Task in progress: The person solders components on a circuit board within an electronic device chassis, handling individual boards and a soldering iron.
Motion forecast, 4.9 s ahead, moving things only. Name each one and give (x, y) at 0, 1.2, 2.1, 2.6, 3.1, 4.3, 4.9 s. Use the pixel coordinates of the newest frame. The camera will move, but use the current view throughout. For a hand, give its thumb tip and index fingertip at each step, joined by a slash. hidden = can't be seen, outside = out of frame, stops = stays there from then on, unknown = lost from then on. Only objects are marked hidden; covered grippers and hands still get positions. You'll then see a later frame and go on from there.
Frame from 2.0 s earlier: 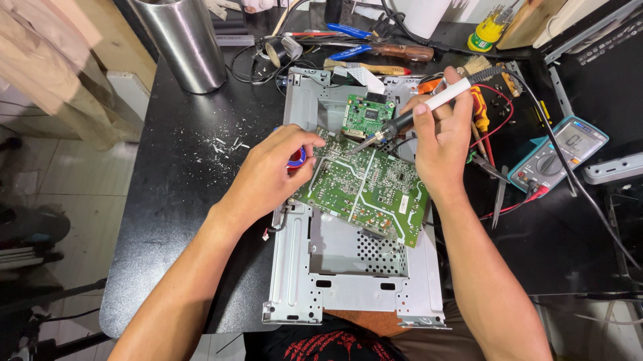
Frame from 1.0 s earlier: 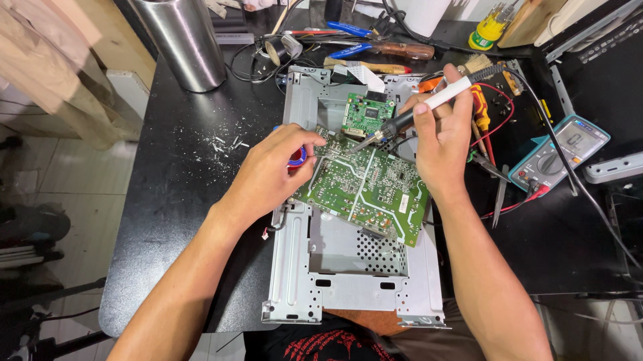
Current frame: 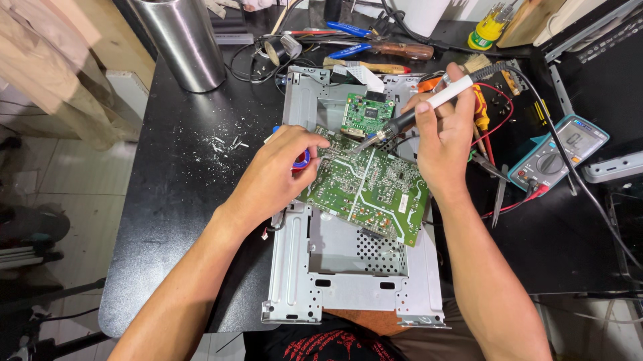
blue and red solder wire spool: (299, 158) (302, 160) (303, 161) (305, 161) (307, 161) (310, 163) (312, 163)

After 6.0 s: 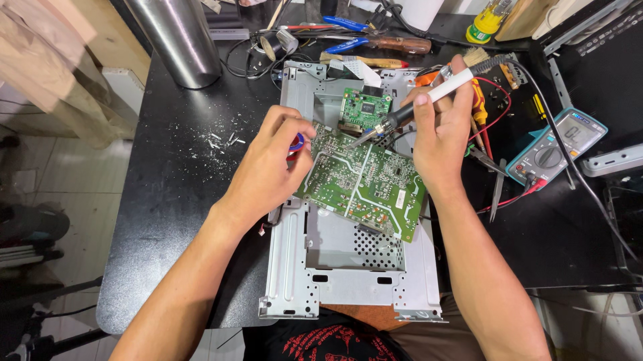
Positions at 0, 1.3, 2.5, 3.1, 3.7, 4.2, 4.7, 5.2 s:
blue and red solder wire spool: (294, 143) (308, 158) (312, 159) (311, 158) (312, 158) (307, 155) (294, 145) (308, 155)
left hand: (306, 150)/(309, 134) (319, 167)/(327, 148) (318, 169)/(328, 149) (319, 169)/(328, 142) (320, 169)/(330, 142) (318, 165)/(328, 138) (307, 156)/(318, 131) (320, 165)/(330, 141)

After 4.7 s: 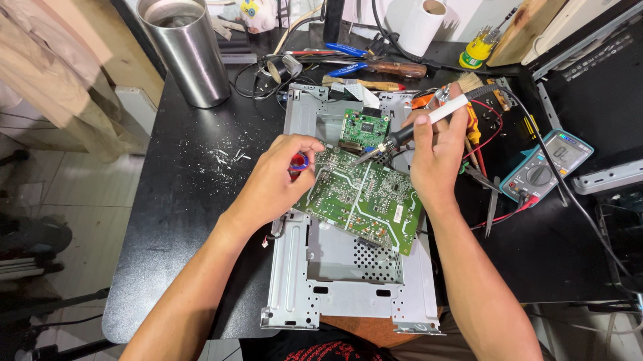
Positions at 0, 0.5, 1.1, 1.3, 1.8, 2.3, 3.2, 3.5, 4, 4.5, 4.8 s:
blue and red solder wire spool: (298, 161) (311, 170) (315, 172) (316, 172) (317, 172) (319, 172) (291, 155) (288, 153) (290, 154) (295, 158) (297, 160)
left hand: (310, 171)/(320, 149) (322, 180)/(331, 158) (323, 181)/(333, 158) (323, 181)/(333, 158) (325, 183)/(335, 160) (325, 182)/(337, 160) (302, 159)/(307, 152) (299, 157)/(305, 146) (302, 162)/(303, 152) (307, 165)/(307, 155) (309, 166)/(310, 156)

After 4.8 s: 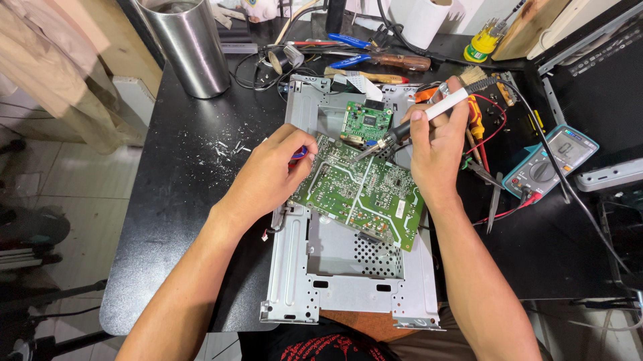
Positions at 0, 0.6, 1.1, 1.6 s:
left hand: (311, 159)/(312, 149) (310, 160)/(311, 149) (306, 153)/(299, 138) (318, 167)/(320, 156)

